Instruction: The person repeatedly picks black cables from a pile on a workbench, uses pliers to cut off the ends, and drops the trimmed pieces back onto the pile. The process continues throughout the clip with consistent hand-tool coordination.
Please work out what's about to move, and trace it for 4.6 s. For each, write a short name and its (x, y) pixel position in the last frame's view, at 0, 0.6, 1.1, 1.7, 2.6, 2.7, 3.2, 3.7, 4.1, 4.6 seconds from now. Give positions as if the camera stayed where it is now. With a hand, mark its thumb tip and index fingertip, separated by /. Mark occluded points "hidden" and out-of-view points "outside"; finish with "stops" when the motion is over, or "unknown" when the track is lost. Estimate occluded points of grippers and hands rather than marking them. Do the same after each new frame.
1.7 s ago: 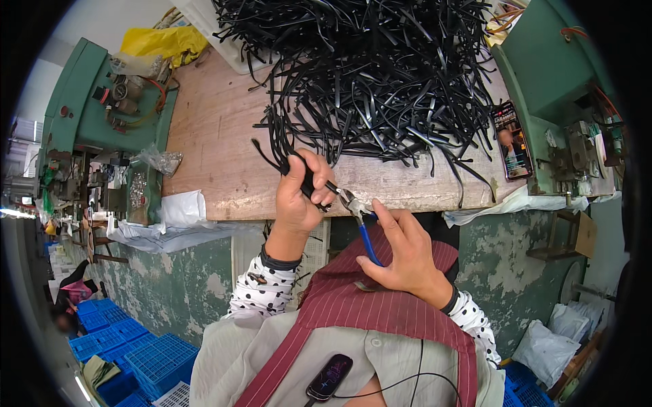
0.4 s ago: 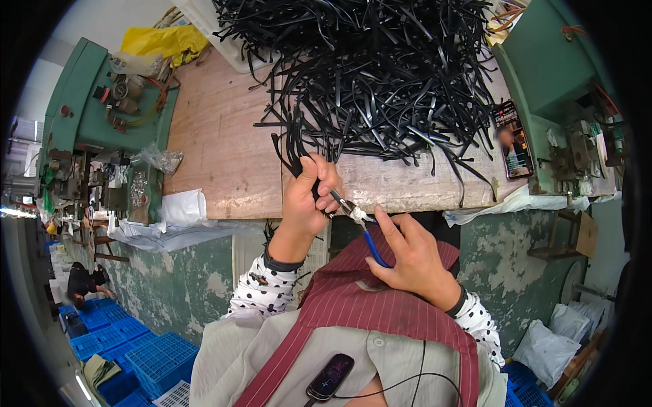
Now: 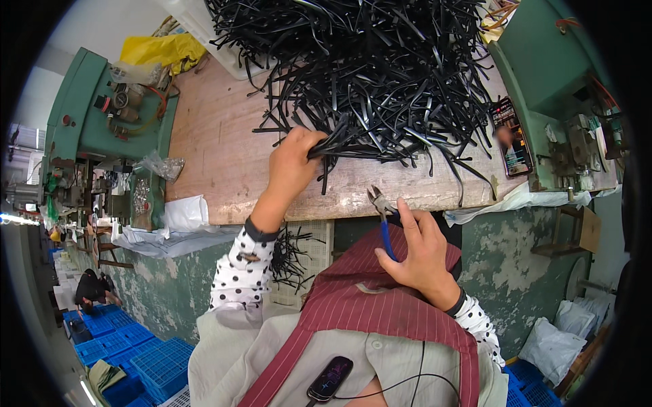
blue-handled cutting pliers: (384, 212) (375, 215) (359, 217) (359, 219) (363, 216) (371, 216) (380, 216) (357, 220) (357, 220) (360, 230)
bunch of black plastic strips: (321, 148) (286, 167) (287, 165) (301, 164) (297, 171) (294, 164) (320, 149) (278, 171) (281, 186) (291, 163)
left hand: (323, 148)/(321, 136) (304, 164)/(300, 156) (297, 156)/(308, 169) (321, 159)/(322, 171) (316, 161)/(322, 166) (315, 156)/(318, 153) (324, 162)/(314, 159) (279, 161)/(299, 176) (285, 178)/(308, 185) (293, 155)/(311, 179)
right hand: (381, 249)/(400, 198) (376, 254)/(392, 202) (363, 260)/(375, 200) (364, 269)/(373, 205) (372, 252)/(379, 203) (375, 252)/(387, 202) (381, 255)/(397, 202) (364, 262)/(371, 203) (361, 266)/(372, 202) (368, 280)/(368, 214)

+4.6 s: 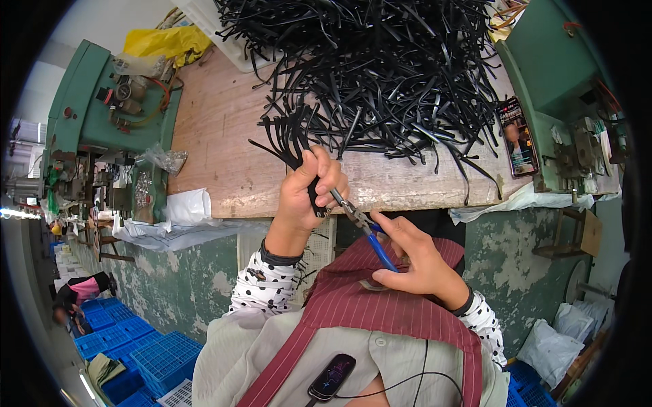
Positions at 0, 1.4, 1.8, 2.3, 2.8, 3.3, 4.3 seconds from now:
blue-handled cutting pliers: (366, 226) (388, 210) (375, 211) (365, 216) (367, 225) (367, 217) (369, 219)
bunch of black plastic strips: (297, 156) (304, 118) (299, 161) (294, 173) (304, 158) (298, 170) (292, 174)
left hand: (300, 148)/(318, 173) (307, 127)/(310, 114) (302, 139)/(321, 157) (288, 160)/(321, 178) (299, 144)/(323, 175) (296, 154)/(325, 175) (298, 160)/(318, 177)
right hand: (373, 277)/(374, 210) (386, 248)/(405, 195) (375, 257)/(391, 195) (366, 265)/(381, 200) (374, 278)/(378, 211) (368, 267)/(382, 204) (376, 257)/(384, 206)

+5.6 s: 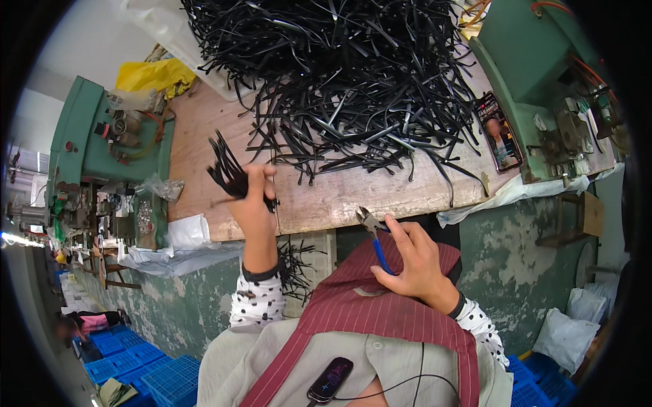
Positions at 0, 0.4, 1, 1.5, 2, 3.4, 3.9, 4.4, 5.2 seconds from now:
blue-handled cutting pliers: (374, 230) (364, 229) (353, 228) (356, 239) (360, 230) (356, 229) (351, 229) (353, 234) (349, 242)
bunch of black plastic strips: (238, 181) (252, 187) (274, 195) (285, 182) (287, 185) (277, 185) (277, 200) (283, 180) (275, 203)
left hand: (260, 163)/(266, 165) (247, 177)/(274, 183) (273, 186)/(302, 195) (281, 170)/(303, 196) (285, 171)/(309, 186) (290, 177)/(299, 177) (298, 201)/(302, 197) (297, 175)/(306, 188) (290, 204)/(293, 212)
right hand: (377, 266)/(387, 214) (369, 270)/(375, 214) (360, 274)/(364, 212) (373, 276)/(366, 221) (374, 262)/(373, 214) (364, 269)/(368, 213) (359, 274)/(363, 213) (366, 280)/(365, 219) (366, 274)/(360, 226)

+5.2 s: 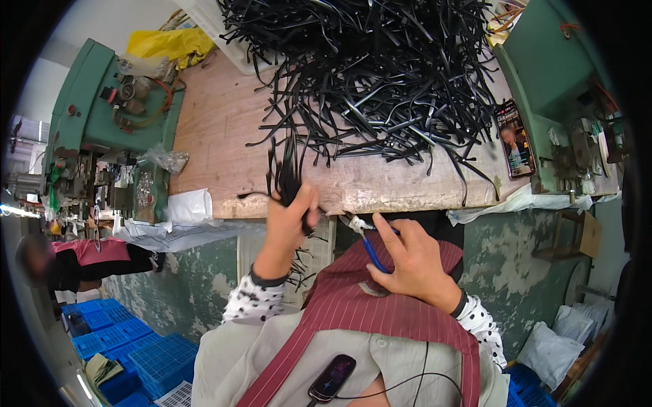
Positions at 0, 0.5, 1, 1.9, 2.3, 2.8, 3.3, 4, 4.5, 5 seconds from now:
blue-handled cutting pliers: (362, 230) (363, 229) (386, 221) (371, 217) (371, 226) (382, 212) (389, 212) (378, 212) (387, 209) (369, 213)
bunch of black plastic strips: hidden hidden (335, 100) (313, 165) (320, 162) (336, 122) (318, 120) (264, 146) (311, 136) (308, 165)
left hand: (305, 186)/(306, 194) (263, 213)/(267, 205) (334, 99)/(339, 93) (295, 141)/(324, 166) (310, 135)/(331, 170) (351, 115)/(344, 130) (330, 112)/(326, 113) (279, 139)/(289, 142) (327, 136)/(324, 143) (320, 146)/(335, 161)
right hand: (375, 265)/(376, 215) (374, 265)/(377, 213) (388, 260)/(400, 208) (372, 265)/(385, 204) (385, 262)/(387, 209) (383, 248)/(402, 198) (387, 251)/(407, 201) (378, 252)/(395, 197) (383, 252)/(403, 197) (371, 257)/(387, 198)

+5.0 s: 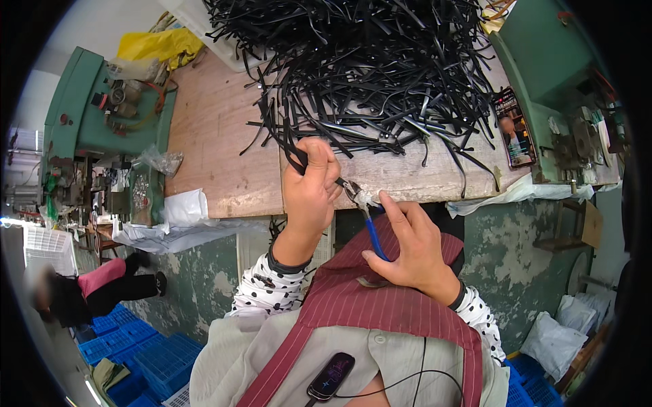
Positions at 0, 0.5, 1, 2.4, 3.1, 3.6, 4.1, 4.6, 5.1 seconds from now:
bunch of black plastic strips: (300, 160) (312, 156) (323, 155) (288, 161) (307, 154) (303, 152) (322, 108) (313, 161) (289, 165)
left hand: (310, 140)/(327, 155) (327, 137)/(336, 154) (339, 148)/(344, 171) (293, 150)/(320, 170) (311, 139)/(327, 173) (312, 144)/(329, 162) (330, 111)/(323, 121) (316, 160)/(319, 148) (300, 157)/(317, 166)
right hand: (368, 253)/(382, 192) (368, 253)/(380, 194) (383, 255)/(385, 201) (367, 256)/(380, 193) (379, 259)/(382, 203) (376, 246)/(385, 198) (379, 249)/(393, 196) (378, 248)/(393, 196) (368, 257)/(379, 196)

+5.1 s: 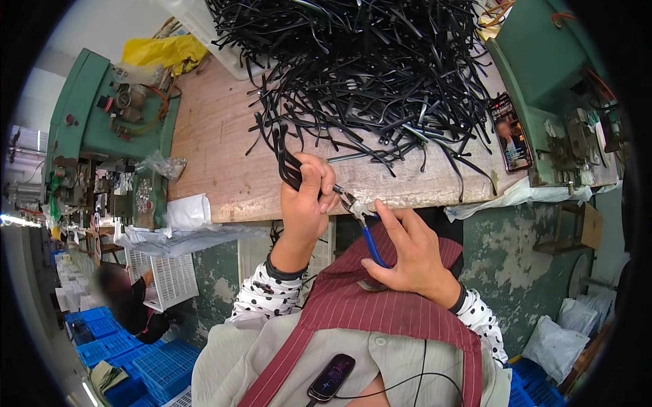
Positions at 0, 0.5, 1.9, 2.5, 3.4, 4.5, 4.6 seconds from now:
blue-handled cutting pliers: (362, 217) (361, 216) (376, 211) (377, 215) (367, 215) (364, 220) (365, 222)
bunch of black plastic strips: (291, 171) (291, 183) (313, 134) (294, 123) (290, 159) (312, 162) (318, 161)
left hand: (303, 163)/(319, 171) (307, 183)/(319, 183) (328, 135)/(325, 144) (310, 123)/(307, 131) (295, 152)/(308, 159) (318, 155)/(331, 175) (325, 159)/(337, 180)
right hand: (368, 261)/(378, 200) (367, 264)/(377, 201) (378, 250)/(391, 199) (379, 254)/(393, 202) (370, 259)/(381, 202) (376, 259)/(379, 202) (380, 257)/(381, 203)

